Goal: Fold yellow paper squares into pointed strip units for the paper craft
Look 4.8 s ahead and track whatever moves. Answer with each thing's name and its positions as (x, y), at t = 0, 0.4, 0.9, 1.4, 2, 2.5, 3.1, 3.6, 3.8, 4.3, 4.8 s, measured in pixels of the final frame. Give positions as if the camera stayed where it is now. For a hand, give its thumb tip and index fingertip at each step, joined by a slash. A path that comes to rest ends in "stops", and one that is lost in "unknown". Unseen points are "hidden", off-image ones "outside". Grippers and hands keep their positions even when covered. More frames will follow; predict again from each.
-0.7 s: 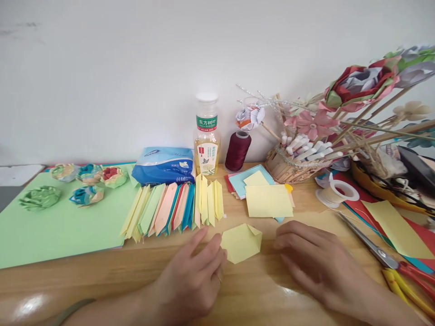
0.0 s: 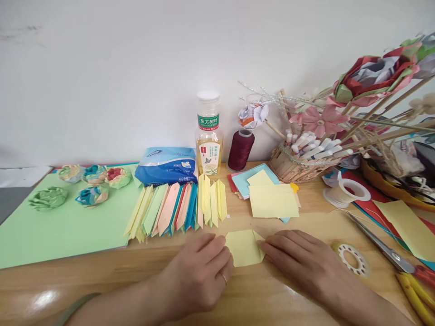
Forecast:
folded yellow paper: (245, 247) (244, 244) (244, 245) (243, 243) (243, 243) (246, 245) (244, 242) (242, 246) (251, 246) (250, 275) (246, 253)
left hand: (231, 260)/(227, 265) (226, 249)/(228, 260) (231, 249)/(230, 257) (229, 247)/(231, 261) (228, 247)/(229, 254) (226, 252)/(230, 251) (231, 261)/(237, 254) (225, 265)/(227, 265) (222, 259)/(230, 245) (236, 281)/(248, 263) (227, 252)/(229, 259)
right hand: (278, 257)/(260, 249) (269, 248)/(264, 252) (266, 249)/(266, 259) (265, 247)/(265, 259) (263, 244)/(265, 256) (262, 244)/(268, 251) (276, 251)/(255, 249) (281, 253)/(261, 252) (282, 270)/(265, 271) (275, 269)/(250, 257) (269, 259)/(256, 254)

